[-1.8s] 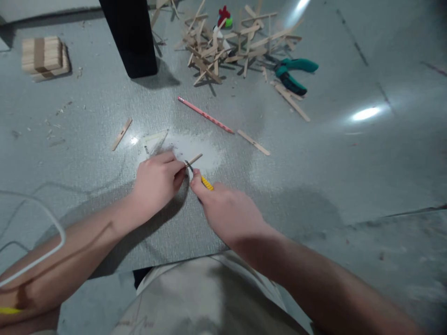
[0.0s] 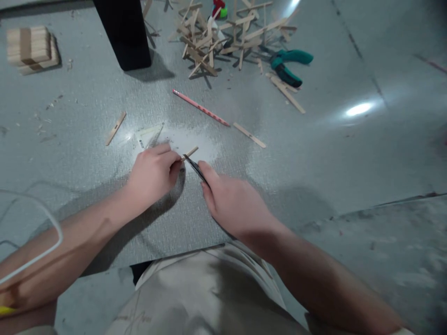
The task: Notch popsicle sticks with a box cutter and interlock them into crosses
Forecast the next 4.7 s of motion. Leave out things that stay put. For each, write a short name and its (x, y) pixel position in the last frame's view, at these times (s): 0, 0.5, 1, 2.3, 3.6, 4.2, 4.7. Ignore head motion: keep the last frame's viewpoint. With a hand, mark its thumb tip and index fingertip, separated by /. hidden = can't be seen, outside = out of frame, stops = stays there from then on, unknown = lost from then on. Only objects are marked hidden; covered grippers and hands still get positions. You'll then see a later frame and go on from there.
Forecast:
yellow and black box cutter: (203, 178) (196, 167) (197, 167) (196, 168) (222, 135) (225, 137) (236, 139)
wooden popsicle stick: (185, 156) (185, 157) (185, 158) (185, 158) (196, 161) (198, 155) (189, 166)
left hand: (175, 161)/(176, 169) (174, 162)/(175, 172) (173, 161)/(176, 173) (174, 161)/(176, 169) (189, 165)/(191, 168) (188, 161)/(186, 163) (181, 162)/(185, 164)
right hand: (205, 186)/(198, 165) (215, 190)/(203, 173) (217, 185)/(208, 180) (221, 187)/(204, 176) (202, 147)/(202, 138) (205, 151)/(207, 141) (226, 145)/(221, 143)

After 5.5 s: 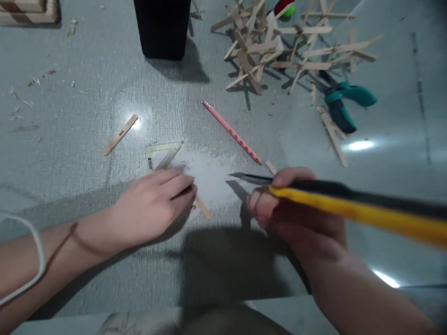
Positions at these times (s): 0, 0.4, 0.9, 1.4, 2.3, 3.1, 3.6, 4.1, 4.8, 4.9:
yellow and black box cutter: (335, 202) (270, 253) (258, 254) (256, 255) (244, 260) (244, 265) (256, 255) (250, 260) (301, 264) (298, 257)
left hand: (194, 196)/(192, 194) (194, 196)/(190, 195) (193, 195)/(191, 197) (192, 194)/(192, 197) (187, 194)/(191, 203) (185, 195)/(191, 203) (186, 196)/(191, 206) (187, 199)/(192, 203) (184, 195)/(181, 207) (183, 195)/(182, 204)
right hand: (290, 223)/(275, 190) (240, 230)/(230, 222) (230, 225)/(221, 218) (231, 228)/(216, 221) (221, 227)/(210, 224) (224, 230)/(209, 228) (228, 225)/(216, 217) (224, 228)/(210, 226) (249, 236)/(238, 224) (248, 228)/(243, 217)

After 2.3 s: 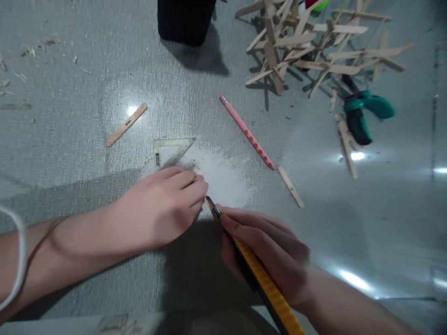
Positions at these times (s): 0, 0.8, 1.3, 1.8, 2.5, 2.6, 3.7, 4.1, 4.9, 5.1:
yellow and black box cutter: (257, 272) (256, 277) (270, 268) (264, 273) (324, 283) (319, 275) (279, 259) (273, 259) (266, 265) (265, 267)
left hand: (196, 195)/(197, 203) (193, 196)/(197, 204) (194, 197)/(197, 207) (194, 199)/(198, 203) (192, 196)/(186, 207) (191, 195)/(188, 205) (199, 207)/(208, 187) (202, 205)/(214, 187) (197, 207)/(214, 185) (196, 207)/(215, 186)
right hand: (230, 232)/(220, 229) (232, 236)/(218, 234) (237, 231)/(227, 222) (233, 234)/(220, 232) (260, 245)/(252, 233) (260, 237)/(259, 226) (231, 223)/(216, 223) (228, 223)/(213, 228) (219, 227)/(206, 228) (219, 227)/(207, 231)

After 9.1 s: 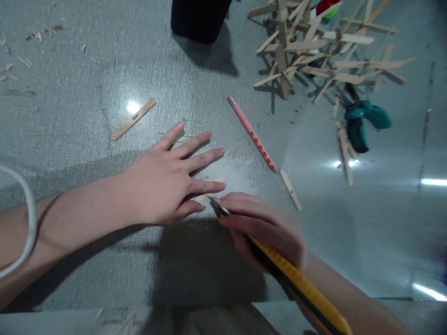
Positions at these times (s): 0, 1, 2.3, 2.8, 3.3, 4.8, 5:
yellow and black box cutter: (278, 264) (273, 261) (272, 261) (271, 260) (297, 268) (281, 268) (281, 268)
wooden popsicle stick: (205, 195) (205, 195) (205, 193) (205, 194) (209, 194) (208, 210) (208, 210)
left hand: (203, 205)/(222, 185) (201, 207)/(221, 184) (200, 205)/(222, 184) (201, 203)/(221, 184) (204, 201)/(206, 191) (202, 189)/(197, 199) (203, 189)/(197, 200)
right hand: (226, 225)/(216, 226) (226, 223)/(215, 222) (225, 224)/(213, 220) (221, 226)/(215, 227) (243, 228)/(230, 232) (225, 231)/(216, 230) (227, 230)/(216, 230)

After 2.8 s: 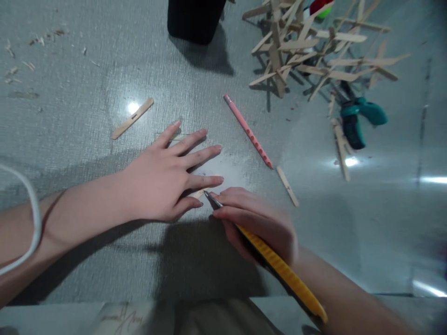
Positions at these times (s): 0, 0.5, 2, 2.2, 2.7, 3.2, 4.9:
yellow and black box cutter: (265, 252) (289, 258) (275, 259) (274, 259) (270, 264) (275, 270) (283, 270)
wooden popsicle stick: (203, 191) (206, 191) (205, 206) stops
left hand: (199, 200)/(218, 182) (201, 198)/(203, 189) (200, 186)/(195, 197) (201, 186)/(195, 198) (198, 185)/(194, 198) (191, 184)/(192, 196) (188, 184)/(191, 197)
right hand: (218, 222)/(211, 222) (239, 223)/(226, 226) (222, 226)/(212, 225) (224, 225)/(213, 225) (220, 224)/(210, 227) (221, 227)/(217, 241) (230, 228)/(216, 233)

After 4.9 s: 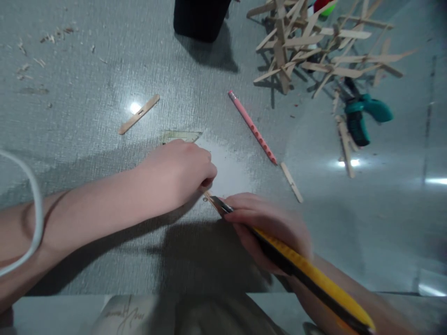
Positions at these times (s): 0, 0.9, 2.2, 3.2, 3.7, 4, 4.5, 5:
yellow and black box cutter: (290, 260) (301, 250) (261, 265) (272, 259) (268, 260) (273, 261) (281, 251) (275, 252)
left hand: (193, 179)/(195, 192) (200, 185)/(196, 194) (198, 185)/(194, 195) (195, 183)/(193, 196) (196, 184)/(193, 195) stops
right hand: (235, 221)/(222, 225) (245, 218)/(234, 219) (223, 229)/(210, 226) (225, 223)/(214, 224) (223, 226)/(212, 226) (220, 227)/(214, 234) (228, 223)/(218, 224) (224, 222)/(213, 221)

